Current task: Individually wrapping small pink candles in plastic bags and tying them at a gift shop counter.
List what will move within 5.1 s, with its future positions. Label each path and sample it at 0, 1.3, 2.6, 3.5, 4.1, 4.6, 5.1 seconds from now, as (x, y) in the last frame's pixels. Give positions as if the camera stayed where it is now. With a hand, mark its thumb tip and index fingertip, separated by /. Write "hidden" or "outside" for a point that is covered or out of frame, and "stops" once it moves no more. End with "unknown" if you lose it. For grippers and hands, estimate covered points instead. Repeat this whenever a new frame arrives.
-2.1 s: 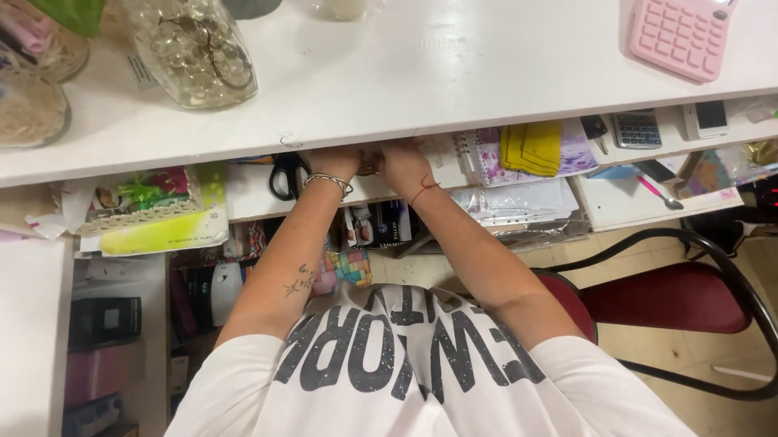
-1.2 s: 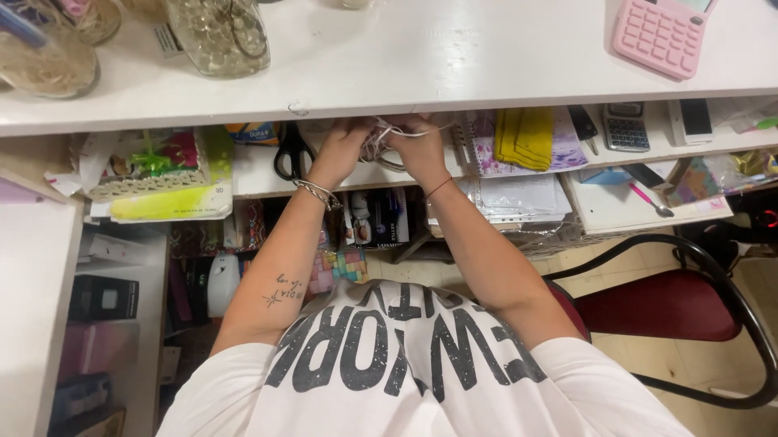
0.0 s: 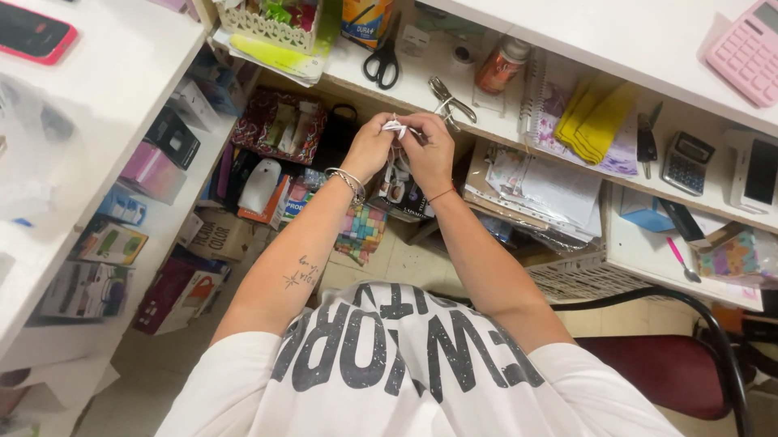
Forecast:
bundle of white cord: (394, 127) (450, 115) (249, 103) outside hidden hidden outside
translucent white plastic bag: (27, 152) (27, 152) (27, 152) (27, 152) outside outside outside
left hand: (389, 129)/(403, 119) (436, 108)/(434, 111) (244, 100)/(245, 90) outside outside outside outside
right hand: (401, 129)/(400, 118) (464, 122)/(470, 117) (268, 150)/(252, 129) (1, 126)/outside (26, 157)/(31, 151) (17, 158)/(8, 160) outside

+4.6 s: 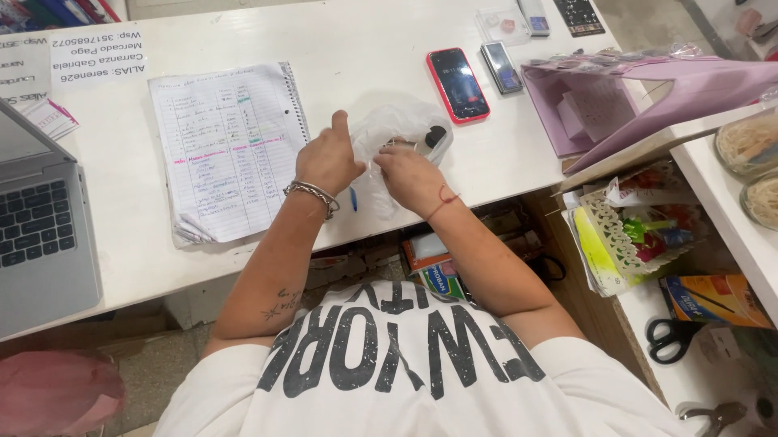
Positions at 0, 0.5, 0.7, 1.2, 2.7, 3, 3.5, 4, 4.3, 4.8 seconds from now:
translucent white plastic bag: (395, 140) (395, 133) (396, 135) (392, 130) (401, 136) (418, 131) (411, 119) (309, 184) (190, 351) outside
left hand: (362, 168)/(344, 124) (391, 143)/(368, 115) (352, 143)/(361, 122) (402, 187)/(391, 145) (381, 142)/(374, 128) (409, 147)/(404, 136) (426, 153)/(382, 80) (300, 185)/(302, 167) (196, 379)/(147, 343) outside
right hand: (384, 170)/(378, 164) (419, 153)/(416, 142) (408, 172)/(424, 145) (408, 147)/(409, 132) (421, 125)/(417, 129) (445, 114)/(434, 124) (420, 155)/(420, 131) (330, 236)/(307, 171) (196, 355)/(158, 335) outside

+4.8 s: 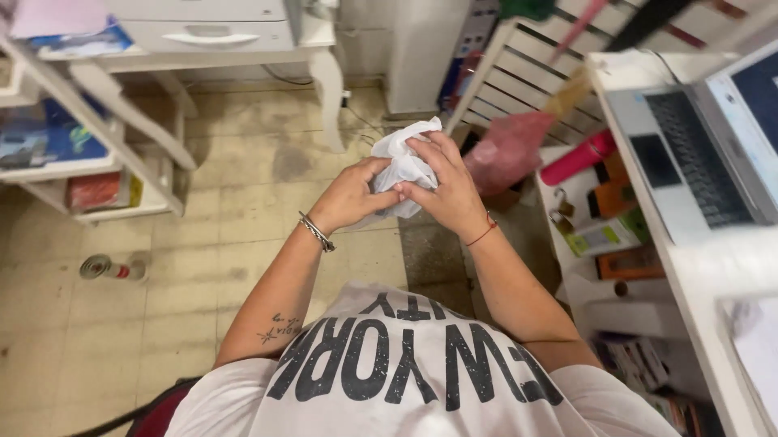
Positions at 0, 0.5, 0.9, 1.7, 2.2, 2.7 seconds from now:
translucent white plastic bag: (402, 168) (180, 145) outside outside outside outside
left hand: (403, 199)/(398, 167) (188, 139)/(163, 132) outside outside outside outside
right hand: (400, 186)/(410, 140) (175, 135)/(161, 122) outside outside outside outside

